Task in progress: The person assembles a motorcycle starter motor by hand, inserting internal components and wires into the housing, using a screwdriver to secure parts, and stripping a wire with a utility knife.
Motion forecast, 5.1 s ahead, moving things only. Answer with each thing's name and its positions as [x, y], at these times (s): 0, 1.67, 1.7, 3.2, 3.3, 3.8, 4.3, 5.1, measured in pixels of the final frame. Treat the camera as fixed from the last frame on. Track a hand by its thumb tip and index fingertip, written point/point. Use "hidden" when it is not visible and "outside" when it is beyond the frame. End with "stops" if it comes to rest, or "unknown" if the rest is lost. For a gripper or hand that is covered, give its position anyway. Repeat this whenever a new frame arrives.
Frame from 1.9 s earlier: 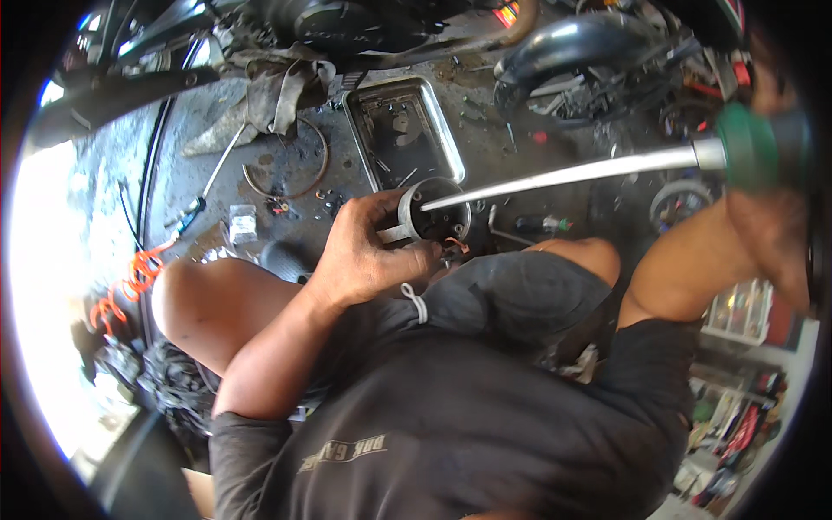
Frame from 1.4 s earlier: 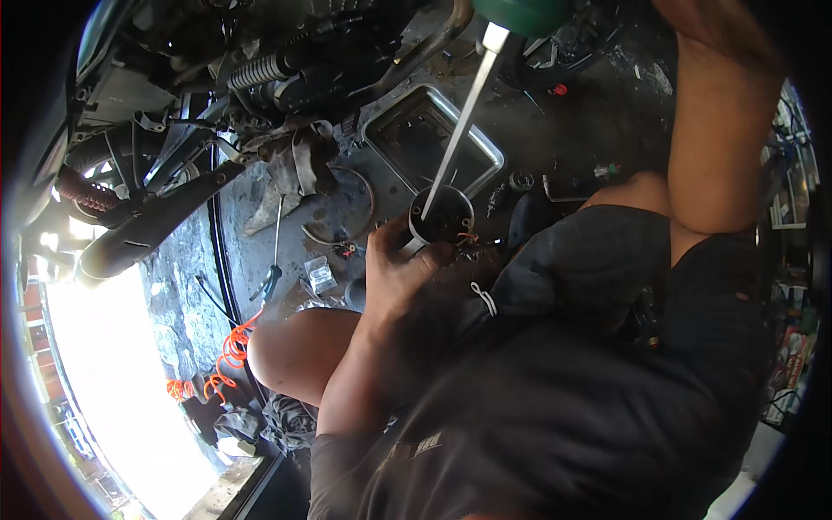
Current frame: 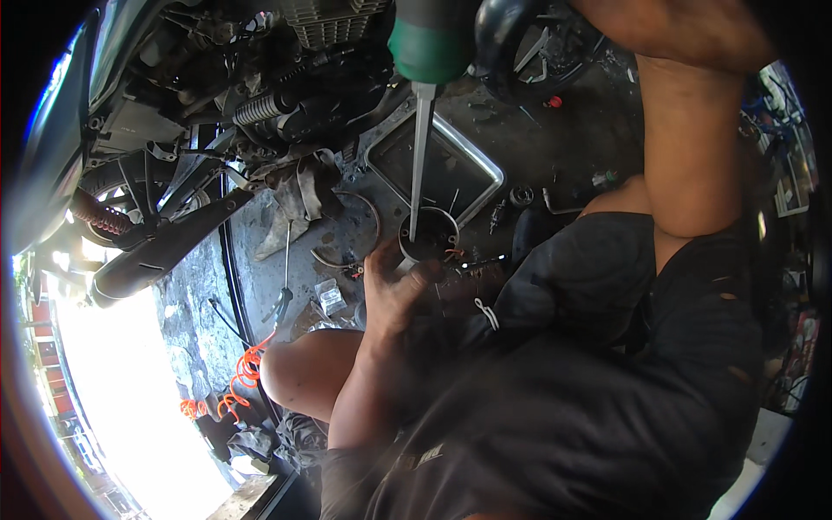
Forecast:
round metal starter motor housing: [428, 235] [424, 230] [425, 230] [241, 240] [228, 245] [249, 228] [251, 224] [354, 220]
long green-handled screwdriver: [424, 104] [420, 104] [420, 104] [359, 242] [368, 263] [399, 284] stops
left hand: [434, 265]/[428, 231] [432, 259]/[431, 235] [432, 259]/[431, 235] [254, 263]/[249, 236] [247, 271]/[240, 244] [254, 256]/[261, 227] [268, 235]/[261, 218] [373, 255]/[356, 198]
right hand: outside outside outside [433, 225]/[396, 213] [428, 255]/[399, 251] [433, 288]/[412, 285] [436, 267]/[443, 262] [434, 226]/[418, 213]

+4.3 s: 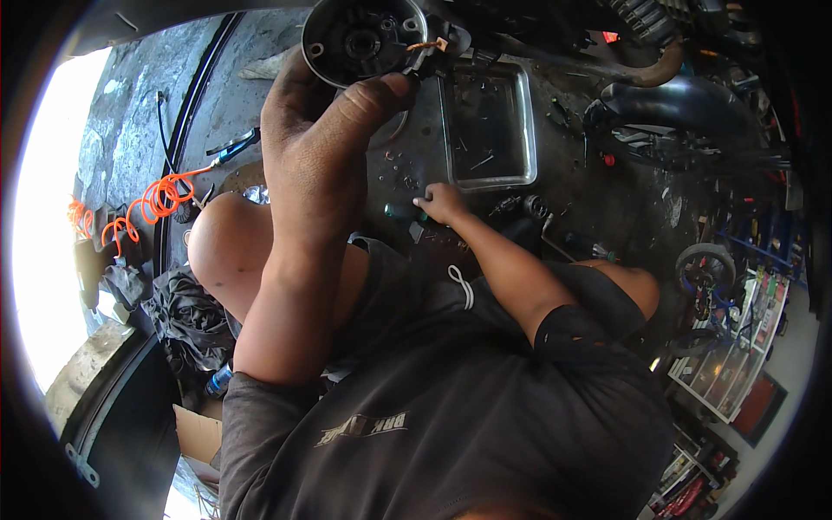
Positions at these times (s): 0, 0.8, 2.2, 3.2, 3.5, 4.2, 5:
round metal starter motor housing: [365, 42] [532, 182] [522, 202] [283, 85] [299, 73] [463, 137] [502, 147]
carbon brush with copper wire: hidden hidden hidden [397, 155] [420, 152] [574, 148] [553, 203]
left hand: [389, 84]/[380, 47] [533, 249]/[541, 156] [546, 255]/[534, 160] [294, 101]/[334, 69] [343, 92]/[310, 45] [490, 182]/[462, 98] [550, 210]/[508, 113]
right hand: [416, 204]/[424, 204] [506, 204]/[499, 178] [561, 228]/[575, 223] [396, 159]/[395, 150] [389, 156]/[383, 143] [575, 154]/[574, 138] [561, 219]/[578, 201]

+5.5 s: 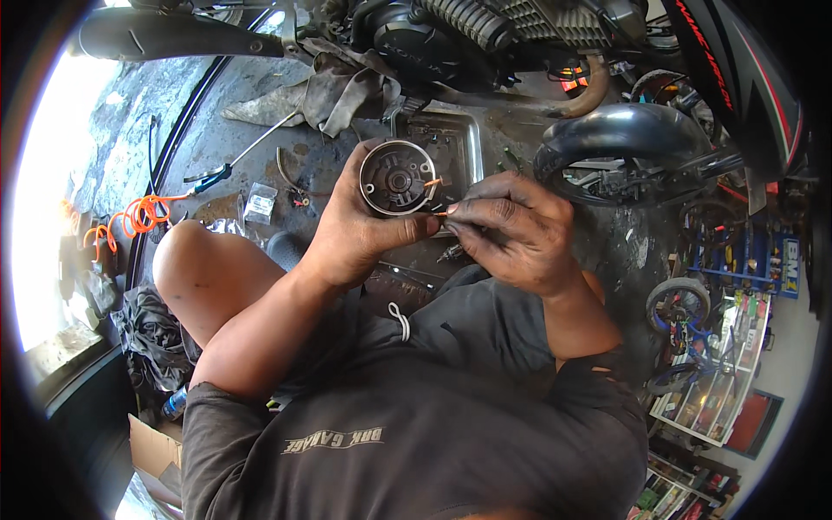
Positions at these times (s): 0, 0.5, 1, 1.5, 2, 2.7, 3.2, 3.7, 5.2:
round metal starter motor housing: [398, 178] [425, 205] [433, 214] [431, 212] [435, 218] [434, 217] [436, 219] [437, 220] [223, 135]
carbon brush with copper wire: [443, 216] [461, 207] [451, 217] [449, 214] [452, 226] [451, 224] [453, 224] [450, 224] hidden
left hand: [439, 230]/[409, 152] [446, 247]/[428, 180] [451, 255]/[442, 199] [450, 253]/[444, 196] [449, 262]/[445, 199] [447, 264]/[443, 197] [448, 265]/[446, 199] [444, 269]/[448, 197] [230, 131]/[247, 107]
right hand: [462, 227]/[460, 211] [492, 227]/[483, 206] [485, 239]/[467, 212] [481, 240]/[464, 216] [484, 252]/[470, 236] [483, 253]/[469, 237] [484, 251]/[472, 236] [481, 251]/[466, 235] [366, 226]/[369, 225]

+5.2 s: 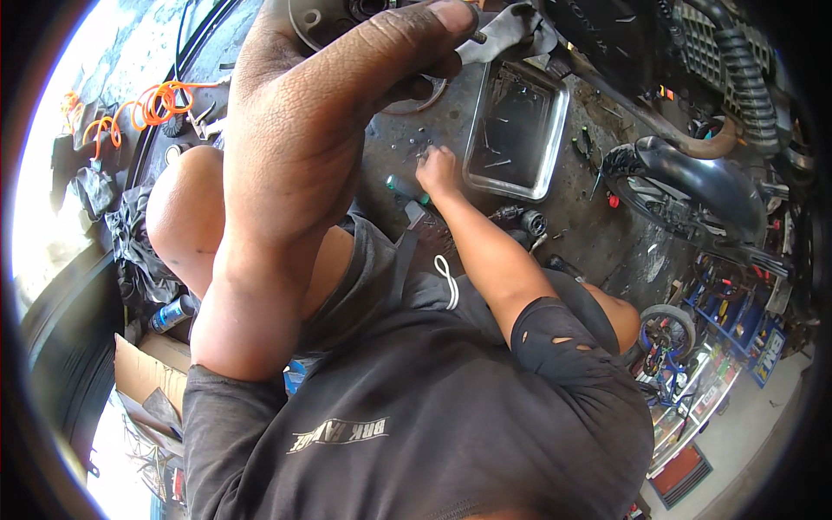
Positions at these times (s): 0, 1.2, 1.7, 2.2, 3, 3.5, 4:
round metal starter motor housing: [358, 16] [372, 130] hidden hidden hidden hidden hidden
carbon brush with copper wire: hidden [617, 235] [621, 252] [653, 266] [733, 309] [696, 258] [695, 257]
left hand: [384, 14]/outside [389, 150]/[366, 119] [407, 157]/[368, 122] [585, 243]/[609, 237] [724, 314]/[747, 285] [681, 261]/[694, 245] [682, 264]/[691, 244]
right hand: [422, 158]/[425, 157] [641, 214]/[633, 197] [655, 222]/[648, 214] [654, 217]/[647, 192] [709, 323]/[731, 327] [686, 274]/[700, 265] [692, 271]/[701, 258]

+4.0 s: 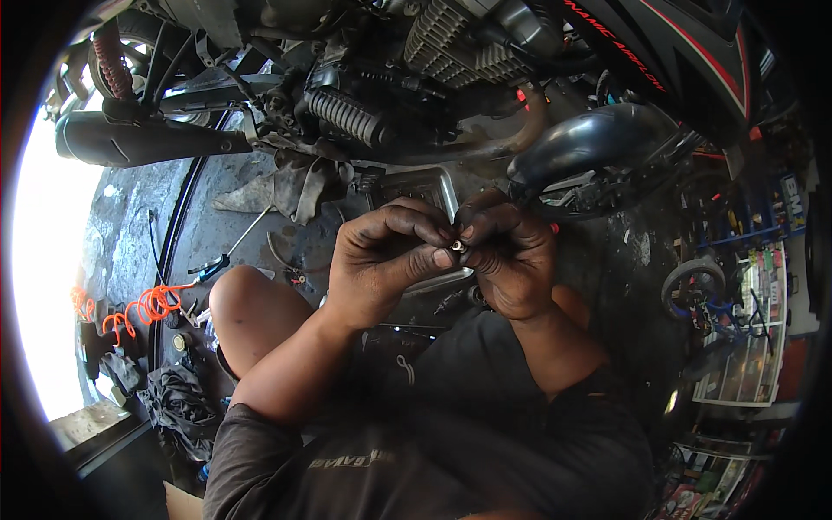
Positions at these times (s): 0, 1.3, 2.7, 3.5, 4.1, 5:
left hand: [448, 262]/[438, 243] [434, 259]/[411, 230] [428, 251]/[410, 233] [431, 249]/[411, 229] [435, 256]/[429, 237] [440, 263]/[433, 238]
right hand: [464, 259]/[469, 242] [456, 251]/[463, 241] [444, 241]/[452, 233] [455, 245]/[459, 232] stops

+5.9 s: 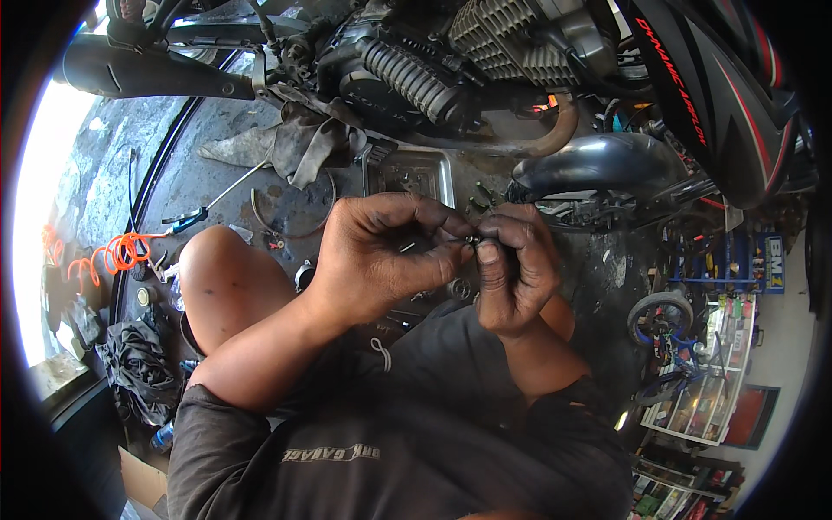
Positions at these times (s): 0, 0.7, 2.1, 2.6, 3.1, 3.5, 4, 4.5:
red utility knife: hidden hidden hidden [287, 402] [287, 402] [287, 402] [288, 384] [212, 414]
left hand: [455, 261]/[454, 235] [458, 253]/[453, 226] [364, 208]/[358, 167] [415, 139]/[417, 111] [481, 93]/[471, 77] [502, 221]/[472, 164] [305, 398]/[301, 393] [228, 426]/[221, 421]
right hand: [481, 240]/[483, 231] [480, 232]/[476, 222] [351, 264]/[347, 249] [413, 243]/[412, 226] [430, 219]/[429, 199] [417, 222]/[415, 199] [398, 258]/[391, 239] [372, 242]/[367, 224]

